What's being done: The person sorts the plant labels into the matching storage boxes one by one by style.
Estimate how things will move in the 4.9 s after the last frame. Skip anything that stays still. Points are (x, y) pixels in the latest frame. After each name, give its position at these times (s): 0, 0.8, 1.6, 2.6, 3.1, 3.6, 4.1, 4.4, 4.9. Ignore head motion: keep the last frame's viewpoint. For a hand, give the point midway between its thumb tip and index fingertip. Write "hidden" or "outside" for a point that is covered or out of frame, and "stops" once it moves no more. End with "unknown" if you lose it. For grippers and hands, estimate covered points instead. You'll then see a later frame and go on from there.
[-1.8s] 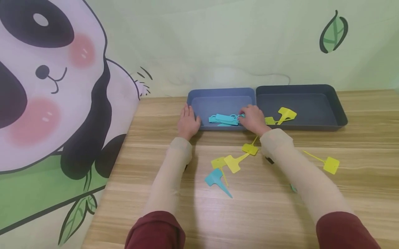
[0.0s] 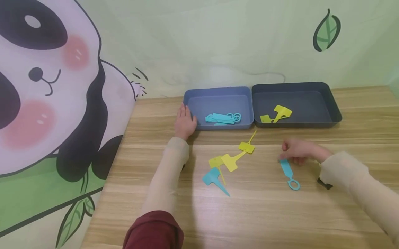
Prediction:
teal ring-ended plant tag: (288, 171) (284, 169) (276, 159) (275, 157) (271, 158) (271, 158) (272, 156) (272, 153) (270, 149)
right hand: (274, 153) (272, 156) (263, 146) (270, 157) (272, 159) (276, 159) (277, 159) (278, 155) (275, 150)

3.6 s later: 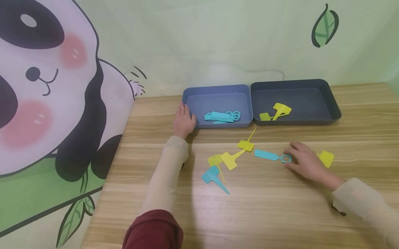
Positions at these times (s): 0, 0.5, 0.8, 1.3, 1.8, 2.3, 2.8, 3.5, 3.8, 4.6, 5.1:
teal ring-ended plant tag: (270, 156) (271, 154) (271, 152) (269, 147) (260, 137) (248, 125) (237, 115) (227, 113) (225, 114) stops
right hand: (275, 157) (277, 157) (277, 153) (274, 148) (267, 139) (255, 127) (245, 118) (233, 115) (232, 116) (231, 117) (237, 113)

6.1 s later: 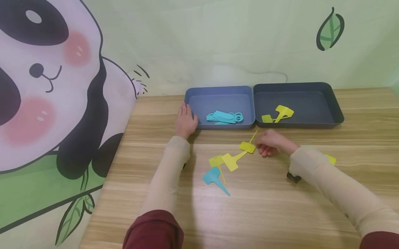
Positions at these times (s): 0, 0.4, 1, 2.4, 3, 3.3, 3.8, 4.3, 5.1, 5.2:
yellow thin-stemmed plant label: (248, 147) (248, 147) (246, 145) (247, 140) (264, 120) (276, 109) (280, 103) (281, 106) (275, 114) (275, 114)
right hand: (248, 144) (248, 147) (246, 147) (245, 144) (259, 125) (269, 116) (273, 109) (275, 111) (271, 114) (271, 113)

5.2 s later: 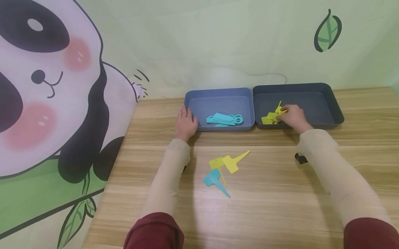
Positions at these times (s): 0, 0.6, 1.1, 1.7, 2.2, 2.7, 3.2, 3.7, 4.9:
yellow thin-stemmed plant label: (327, 163) (327, 163) (327, 163) (326, 162) (326, 160) (325, 156) (325, 154) (321, 156) (317, 159)
right hand: (270, 114) (287, 112) (303, 129) (317, 147) (315, 154) (312, 153) (312, 153) (307, 158) (305, 147)

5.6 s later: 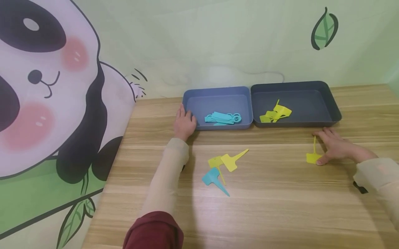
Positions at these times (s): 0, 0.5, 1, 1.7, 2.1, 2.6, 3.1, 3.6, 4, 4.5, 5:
yellow thin-stemmed plant label: (314, 157) (314, 158) (316, 158) (304, 147) (301, 129) (298, 115) (292, 105) (282, 107) (281, 111) (280, 112) (279, 115)
right hand: (303, 146) (305, 145) (312, 145) (312, 142) (309, 133) (303, 122) (297, 112) (289, 109) (286, 112) (287, 114) (286, 117)

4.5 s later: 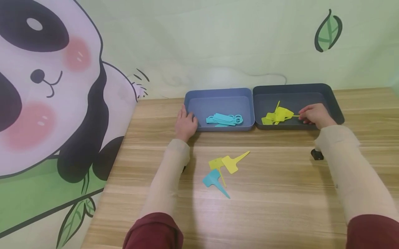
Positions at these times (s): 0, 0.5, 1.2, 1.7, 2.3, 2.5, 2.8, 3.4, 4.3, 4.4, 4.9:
pale yellow T-shaped plant label: (232, 164) (232, 164) (232, 164) (232, 164) (232, 164) (232, 164) (232, 163) (232, 164) (234, 160) (234, 159) (236, 156)
right hand: (290, 116) (288, 119) (289, 111) (267, 120) (243, 144) (241, 147) (239, 152) (239, 152) (243, 151) (244, 151) (246, 148)

